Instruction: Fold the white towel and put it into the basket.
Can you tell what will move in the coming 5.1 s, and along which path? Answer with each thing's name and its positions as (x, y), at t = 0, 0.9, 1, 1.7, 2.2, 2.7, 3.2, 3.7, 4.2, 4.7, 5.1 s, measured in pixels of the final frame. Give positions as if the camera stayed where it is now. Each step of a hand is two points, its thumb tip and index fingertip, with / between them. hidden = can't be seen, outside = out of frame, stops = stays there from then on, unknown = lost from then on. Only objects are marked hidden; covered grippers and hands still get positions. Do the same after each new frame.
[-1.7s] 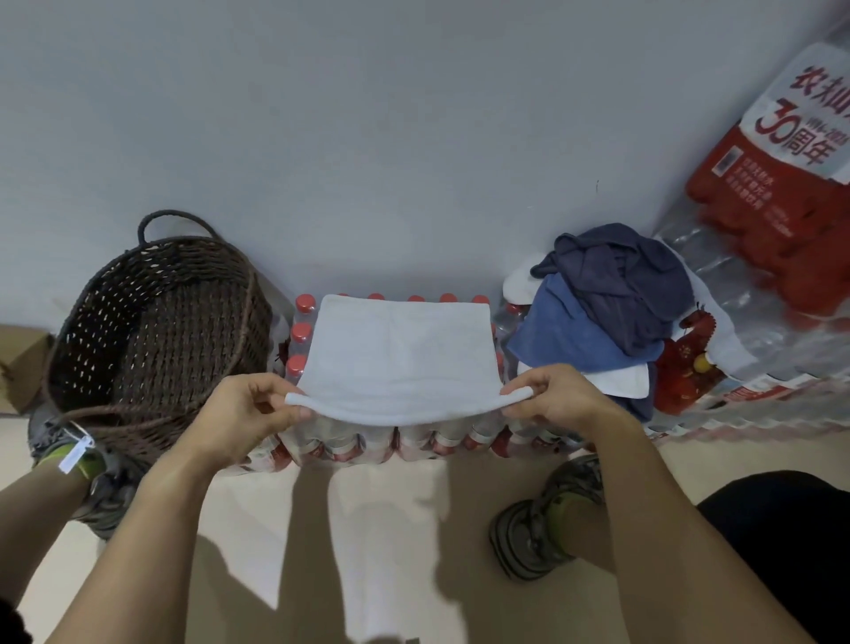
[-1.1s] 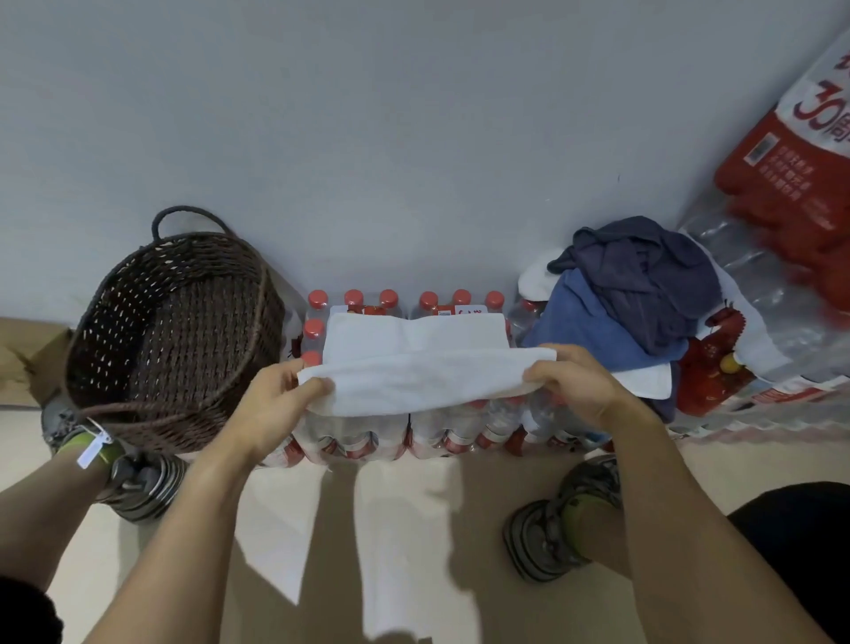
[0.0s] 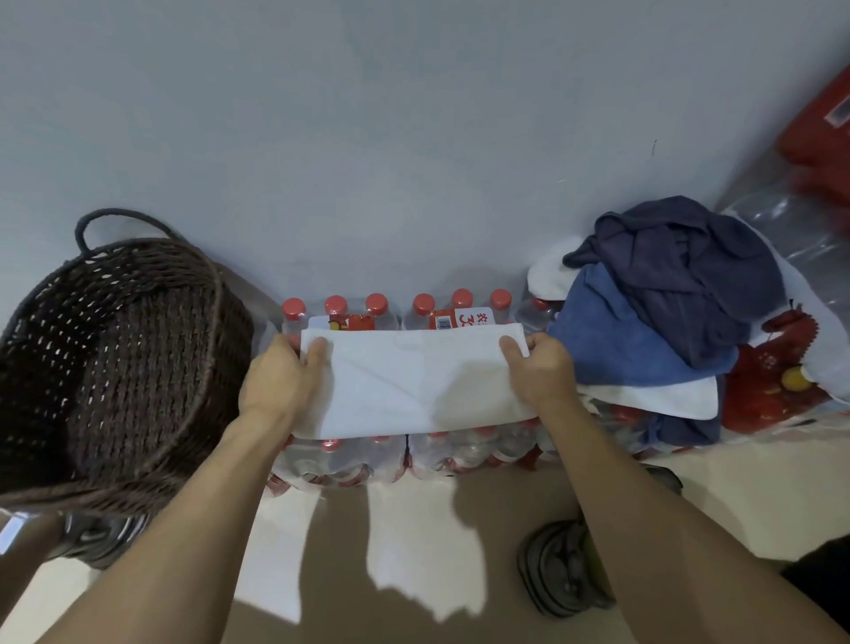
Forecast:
white towel: (414, 381) (412, 389) (410, 391) (415, 394) (423, 396) (446, 398) (396, 408) (370, 393) (386, 399) (366, 399) (418, 415)
left hand: (319, 340)/(300, 354) (368, 391)/(347, 348) (369, 393)/(348, 349) (368, 392)/(345, 348) (395, 389)/(374, 342) (412, 400)/(397, 352) (332, 398)/(338, 378) (333, 427)/(337, 419) (371, 439)/(343, 398) (367, 377)/(371, 357) (384, 371)/(362, 315)
right hand: (508, 335)/(516, 347) (503, 355)/(524, 371) (502, 360)/(519, 377) (512, 357)/(531, 388) (516, 371)/(525, 377) (545, 356)/(554, 363) (421, 358)/(432, 352) (352, 388)/(362, 376) (367, 414)/(357, 372) (377, 389)/(335, 332) (436, 388)/(434, 371)

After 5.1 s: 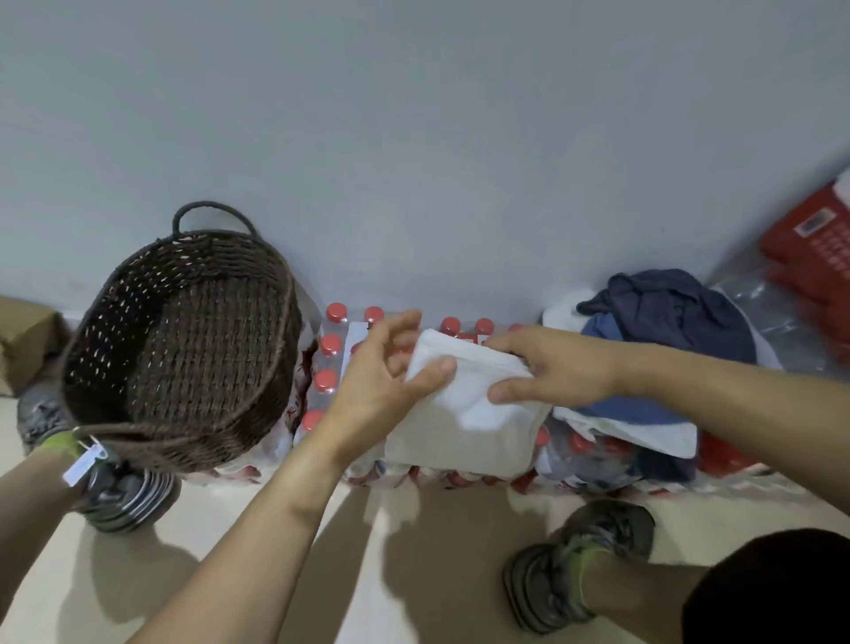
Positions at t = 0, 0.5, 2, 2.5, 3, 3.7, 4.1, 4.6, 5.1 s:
white towel: (467, 409) (496, 415) (477, 413) (483, 418) (481, 410) (478, 418) (479, 423) (484, 436) (487, 452)
left hand: (453, 366)/(429, 322) (469, 427)/(446, 405) (446, 419)/(426, 450) (456, 432)/(429, 426) (486, 487)/(473, 429) (451, 400)/(447, 402) (457, 411)/(435, 410) (474, 429)/(449, 431) (486, 448)/(458, 454)
right hand: (483, 389)/(479, 377) (510, 372)/(513, 374) (515, 426)/(524, 439) (523, 440)/(533, 440) (517, 481)/(494, 420) (507, 423)/(501, 407) (504, 403)/(511, 402) (503, 403)/(508, 396) (510, 410)/(514, 417)

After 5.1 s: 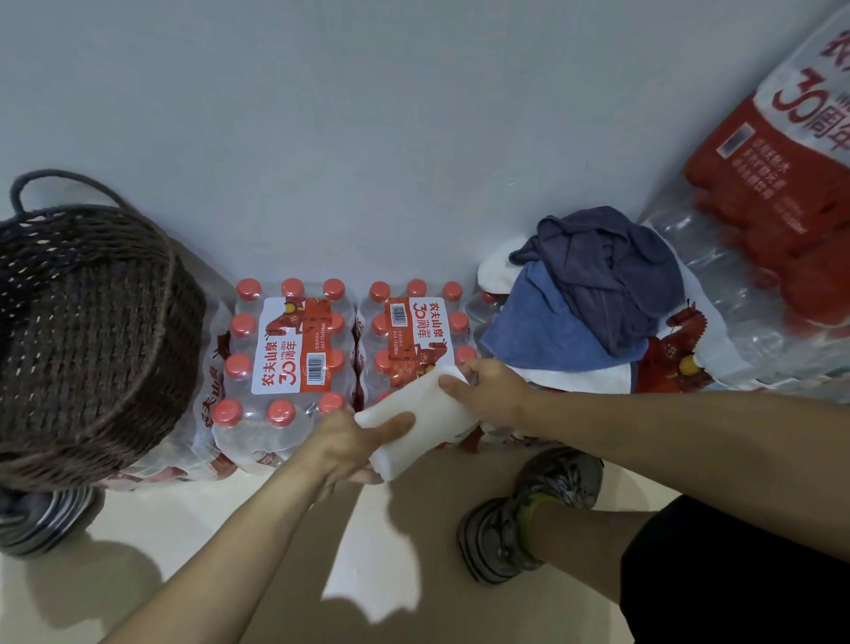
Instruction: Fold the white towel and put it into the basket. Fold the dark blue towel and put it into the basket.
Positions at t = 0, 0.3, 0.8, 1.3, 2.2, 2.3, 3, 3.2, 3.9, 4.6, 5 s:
white towel: (418, 421) (436, 443) (450, 485) (465, 495) (427, 379) (409, 382) outside outside outside outside outside
left hand: (412, 417)/(389, 426) (425, 466)/(414, 463) (462, 473)/(468, 420) (483, 480)/(492, 412) (364, 334)/(374, 342) (346, 320)/(359, 333) (52, 225)/(40, 267) outside outside/(22, 368) outside/(0, 374) (279, 327)/(260, 336)
right hand: (440, 374)/(447, 381) (435, 391)/(446, 381) (451, 442)/(433, 415) (421, 410)/(443, 390) (456, 319)/(435, 345) (446, 336)/(428, 362) (105, 346)/(149, 343) outside/(72, 288) (62, 414)/(93, 402) (67, 392)/(84, 338) (424, 288)/(439, 277)

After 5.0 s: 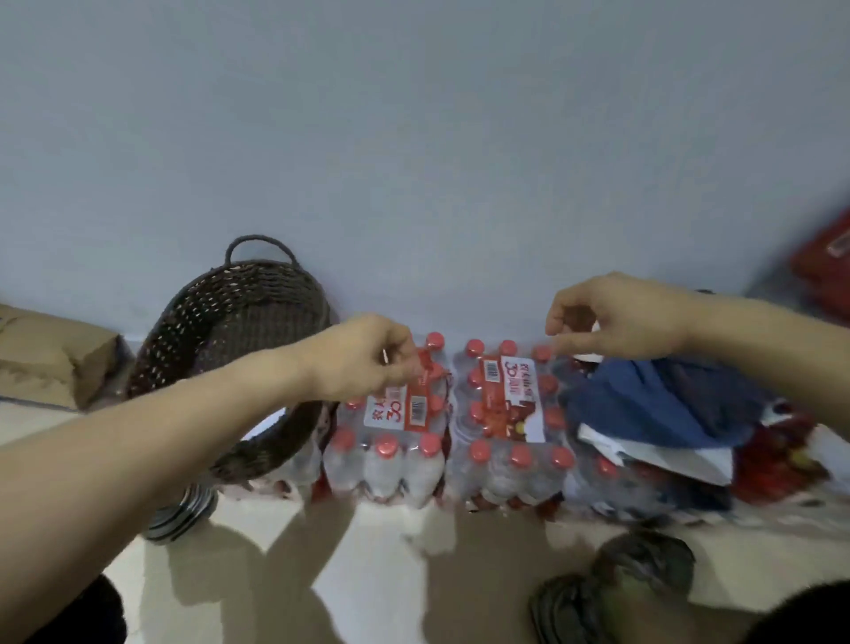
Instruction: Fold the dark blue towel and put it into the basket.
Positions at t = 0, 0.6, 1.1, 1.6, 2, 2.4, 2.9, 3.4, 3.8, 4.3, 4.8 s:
dark blue towel: hidden (700, 337) (731, 338) (709, 329) (584, 385) (522, 384) (525, 409) (493, 407) (454, 403) (464, 450) (473, 433)
left hand: (422, 369)/(406, 375) (685, 391)/(672, 335) (740, 362)/(711, 328) (680, 267)/(669, 265) (602, 315)/(542, 321) (458, 351)/(441, 336) (485, 414)/(462, 351) (463, 339)/(474, 353) (407, 285)/(389, 320) (431, 396)/(422, 393) (511, 414)/(480, 370)
right hand: (544, 349)/(556, 342) (686, 369)/(709, 322) (727, 324)/(735, 324) (700, 302)/(709, 260) (599, 303)/(605, 309) (553, 269)/(546, 289) (504, 284)/(502, 315) (521, 286)/(514, 316) (502, 360)/(511, 342) (537, 447)/(543, 427) (474, 363)/(473, 365)

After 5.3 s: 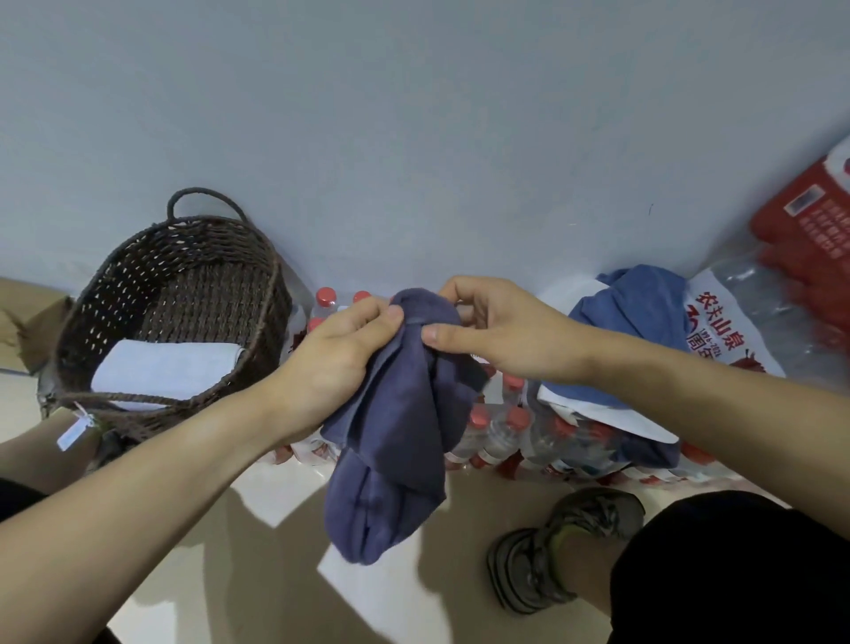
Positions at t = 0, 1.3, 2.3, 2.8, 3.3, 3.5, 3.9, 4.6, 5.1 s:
dark blue towel: (401, 422) (405, 427) (419, 399) (407, 402) (405, 396) (406, 393) (412, 389) (409, 393) (407, 397)
left hand: (405, 308)/(418, 328) (415, 395)/(419, 386) (351, 314)/(338, 330) (366, 320)/(362, 301) (369, 304)/(352, 292) (354, 286)/(343, 290) (363, 283)/(332, 269) (337, 449)/(314, 448) (328, 437)/(317, 452)
right hand: (424, 333)/(432, 329) (484, 394)/(489, 403) (521, 357)/(507, 344) (501, 353)/(498, 351) (508, 318)/(512, 340) (505, 314)/(513, 332) (508, 312)/(519, 327) (498, 437)/(506, 439) (461, 454)/(470, 471)

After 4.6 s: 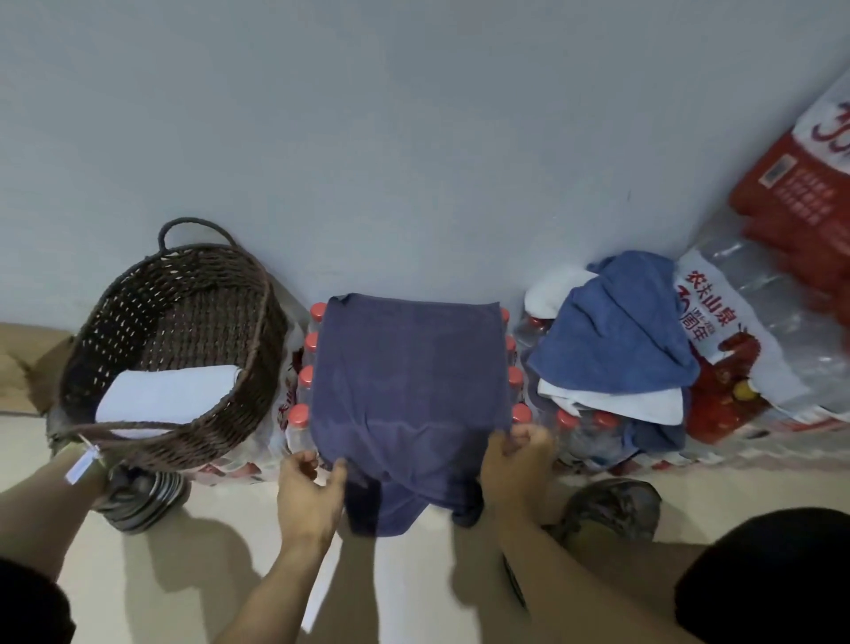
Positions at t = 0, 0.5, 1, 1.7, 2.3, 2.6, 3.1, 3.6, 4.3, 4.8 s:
dark blue towel: (409, 398) (409, 403) (413, 412) (412, 387) (410, 382) (409, 387) (413, 376) (412, 368) (416, 374) (418, 380)
left hand: (342, 460)/(319, 461) (333, 450)/(323, 465) (329, 444)/(332, 443) (343, 387)/(314, 337) (356, 462)/(329, 464) (357, 455)/(348, 465) (384, 405)/(355, 402) (382, 383)/(385, 379) (326, 317)/(342, 360) (310, 338)/(303, 386)
right hand: (501, 434)/(508, 435) (467, 455)/(477, 471) (506, 453)/(509, 470) (486, 360)/(518, 343) (393, 443)/(392, 439) (363, 494)/(374, 466) (394, 407)/(403, 414) (379, 375)/(386, 401) (464, 419)/(511, 416) (505, 354)/(516, 398)

